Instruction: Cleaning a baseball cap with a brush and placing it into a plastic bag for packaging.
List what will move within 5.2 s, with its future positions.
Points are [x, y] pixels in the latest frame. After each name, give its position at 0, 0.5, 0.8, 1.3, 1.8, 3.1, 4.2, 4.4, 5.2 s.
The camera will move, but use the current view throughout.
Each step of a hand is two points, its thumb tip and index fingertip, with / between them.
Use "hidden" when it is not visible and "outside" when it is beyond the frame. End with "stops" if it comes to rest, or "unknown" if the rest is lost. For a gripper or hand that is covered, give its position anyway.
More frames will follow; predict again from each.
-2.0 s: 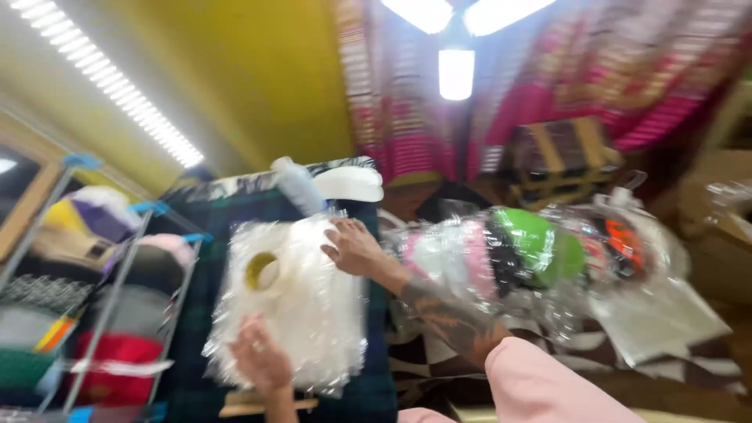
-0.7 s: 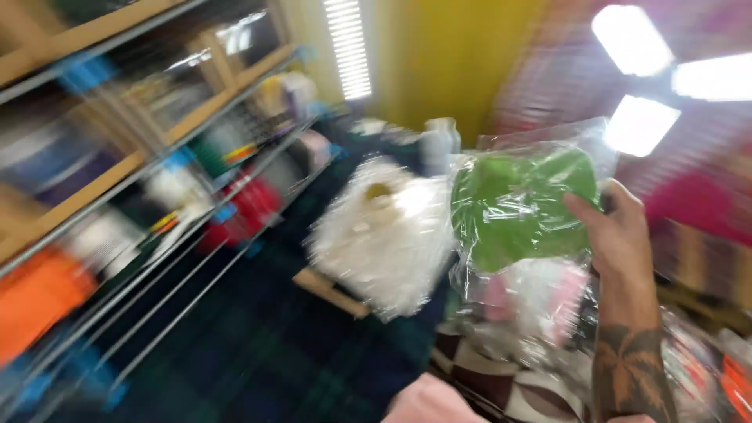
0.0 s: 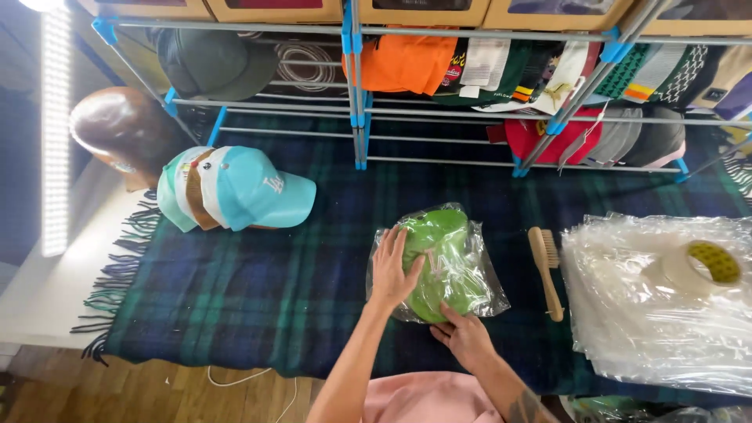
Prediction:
green baseball cap: [436, 263] [430, 261] [429, 251] [416, 234] [426, 224] stops
clear plastic bag: [437, 266] [429, 260] [424, 251] [419, 269] [420, 271] [442, 255] [447, 244] [448, 245] [453, 262]
left hand: [423, 256]/[406, 228] [451, 198]/[439, 189] [446, 199]/[435, 192] [447, 173]/[438, 175] [414, 361]/[423, 326] [454, 318]/[458, 326] [468, 297]/[461, 301] [466, 300]/[462, 305] [485, 330]/[484, 337]
right hand: [444, 304]/[444, 310] [461, 217]/[476, 216] [459, 234]/[459, 231] [462, 363]/[461, 354] [483, 286]/[480, 278] [475, 322]/[471, 318] [467, 287]/[478, 279] [469, 291]/[467, 291] [504, 317]/[486, 313]

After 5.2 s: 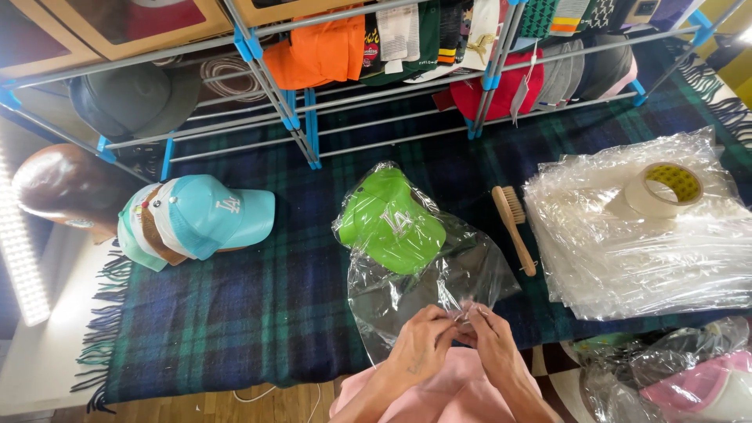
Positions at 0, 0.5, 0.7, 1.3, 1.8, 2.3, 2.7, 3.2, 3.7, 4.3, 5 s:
green baseball cap: [391, 221] [391, 221] [391, 221] [390, 222] [376, 238] [373, 235] [406, 246] [416, 209] [394, 222] stops
clear plastic bag: [414, 261] [416, 262] [408, 257] [398, 264] [383, 246] [388, 263] [332, 205] [190, 179] [218, 215] [427, 180] [567, 168]
left hand: [451, 328]/[453, 333] [435, 302]/[448, 300] [444, 302]/[454, 302] [373, 170]/[367, 180] [314, 126]/[317, 135] [328, 152]/[327, 161] [208, 121]/[217, 124] outside/[5, 240] [73, 362]/[99, 356] [322, 288]/[331, 281] [383, 260]/[383, 270]
right hand: [471, 309]/[455, 307] [475, 351]/[468, 339] [431, 278]/[428, 278] [409, 270]/[417, 273] [409, 288]/[410, 279] [411, 288]/[408, 270] [440, 302]/[435, 288] [430, 263]/[430, 250] [393, 288]/[391, 292] [423, 242]/[415, 247] [642, 223]/[650, 221]

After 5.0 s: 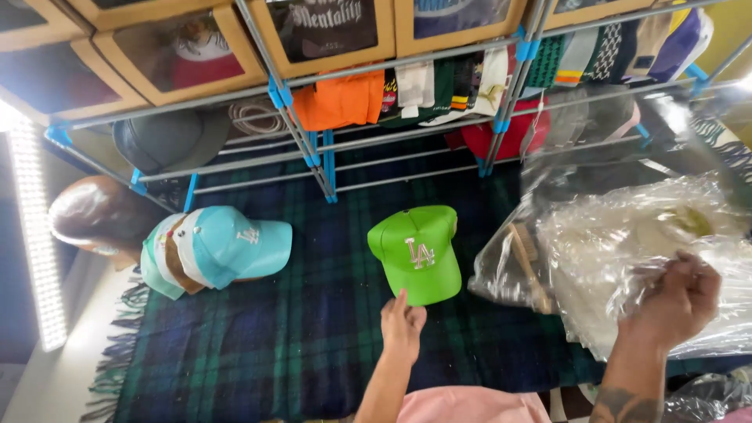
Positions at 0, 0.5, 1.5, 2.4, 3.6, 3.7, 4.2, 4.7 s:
green baseball cap: [416, 250] [403, 231] [436, 242] [399, 244] [392, 238] [374, 237] stops
clear plastic bag: [599, 211] [579, 176] stops
wooden brush: [528, 266] [528, 266] [528, 266] [528, 266] [425, 293] [445, 280] [481, 276] [450, 281]
left hand: [405, 292]/[404, 302] [392, 253]/[383, 252] [383, 249]/[389, 237] [359, 272]/[383, 250] [349, 266]/[365, 242] [335, 268]/[350, 242] [329, 266]/[343, 242] [330, 275]/[344, 245]
right hand: [667, 263]/[675, 261] [588, 236]/[626, 233] [444, 209]/[453, 228] [407, 322]/[394, 287] [429, 295]/[452, 306] [448, 287]/[468, 302] [488, 279]/[499, 304] [448, 287]/[473, 298]

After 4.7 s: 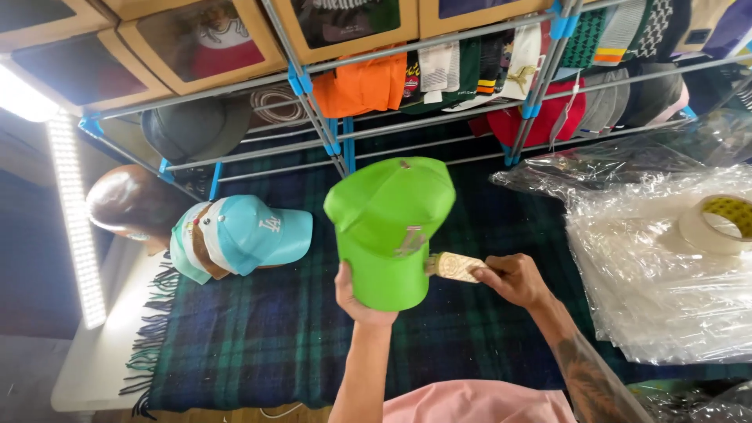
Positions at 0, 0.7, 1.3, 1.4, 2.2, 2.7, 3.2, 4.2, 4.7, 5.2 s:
green baseball cap: [389, 229] [403, 237] [405, 240] [417, 232] [379, 240] [389, 232] [377, 214] [423, 248] [423, 240] [405, 241]
wooden brush: [466, 270] [463, 277] [451, 223] [410, 250] [449, 282] [448, 274] [489, 281] [475, 228] [456, 265] [464, 260]
left hand: [345, 263]/[359, 233] [366, 264]/[383, 242] [389, 273]/[408, 251] [396, 273]/[414, 251] [325, 268]/[352, 245] [330, 263]/[358, 237] [316, 257]/[350, 222] [405, 279]/[425, 251] [356, 262]/[406, 237] [358, 263]/[378, 235]
right hand: [465, 276]/[491, 288] [470, 280]/[494, 296] [461, 238]/[478, 256] [433, 254]/[457, 270] [452, 283]/[474, 295] [453, 278]/[475, 290] [509, 285]/[503, 305] [488, 231]/[489, 248] [469, 270]/[476, 290] [467, 272]/[470, 289]

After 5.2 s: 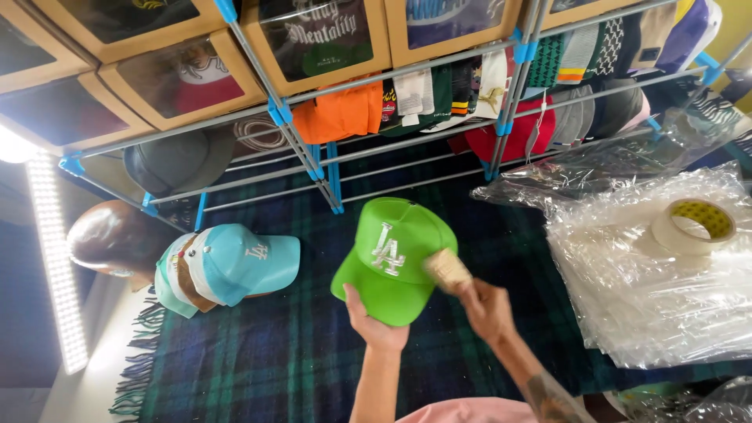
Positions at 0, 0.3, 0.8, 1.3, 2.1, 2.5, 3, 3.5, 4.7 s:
green baseball cap: [395, 258] [394, 258] [422, 263] [446, 284] [404, 238] [425, 242] [414, 259] [410, 267] [421, 235]
wooden brush: [452, 276] [466, 262] [481, 245] [492, 232] [479, 250] [502, 236] [482, 260] [473, 259] [431, 216]
left hand: [348, 283]/[367, 254] [343, 283]/[367, 254] [331, 278]/[385, 263] [379, 279]/[412, 274] [396, 238]/[408, 256] [403, 265]/[420, 271] [366, 275]/[403, 266] [398, 256]/[406, 231] [400, 223]/[411, 199]
right hand: [458, 286]/[462, 303] [466, 271]/[470, 284] [489, 258]/[481, 273] [461, 263]/[471, 242] [443, 271]/[454, 265] [470, 263]/[481, 260] [461, 281]/[466, 275] [451, 281]/[457, 268] [444, 233]/[430, 204]

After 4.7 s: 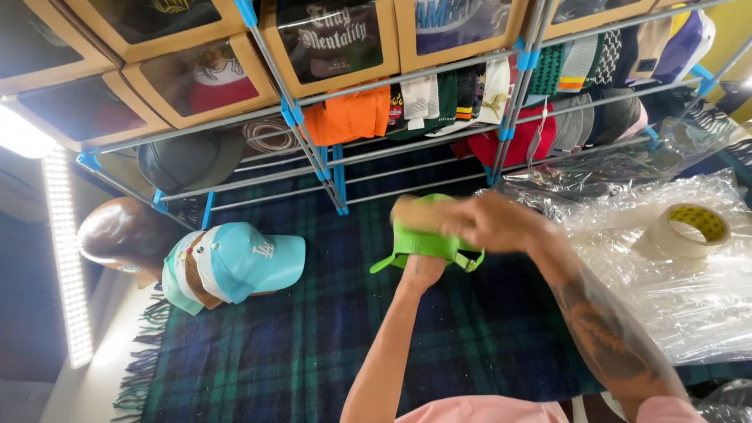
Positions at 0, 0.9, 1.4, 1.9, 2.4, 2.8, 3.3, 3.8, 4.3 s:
green baseball cap: [427, 239] [386, 228] [397, 238] [420, 228] [425, 239] [390, 262] [416, 270] [406, 271] [390, 259]
wooden brush: [437, 219] [425, 282] [419, 254] [392, 225] [404, 237] [440, 247] [441, 236] [446, 243] [477, 249]
left hand: [406, 226]/[417, 204] [349, 230]/[364, 205] [364, 241]/[380, 215] [347, 241]/[365, 218] [376, 244]/[398, 224] [359, 235]/[394, 231] [369, 230]/[401, 220] [340, 274]/[364, 259] [381, 238]/[396, 218]
right hand: [449, 235]/[436, 208] [445, 289]/[434, 255] [432, 273]/[433, 241] [408, 250]/[409, 229] [418, 265]/[419, 229] [452, 258]/[442, 231] [462, 253]/[451, 234] [466, 250]/[451, 226] [483, 264]/[485, 244]

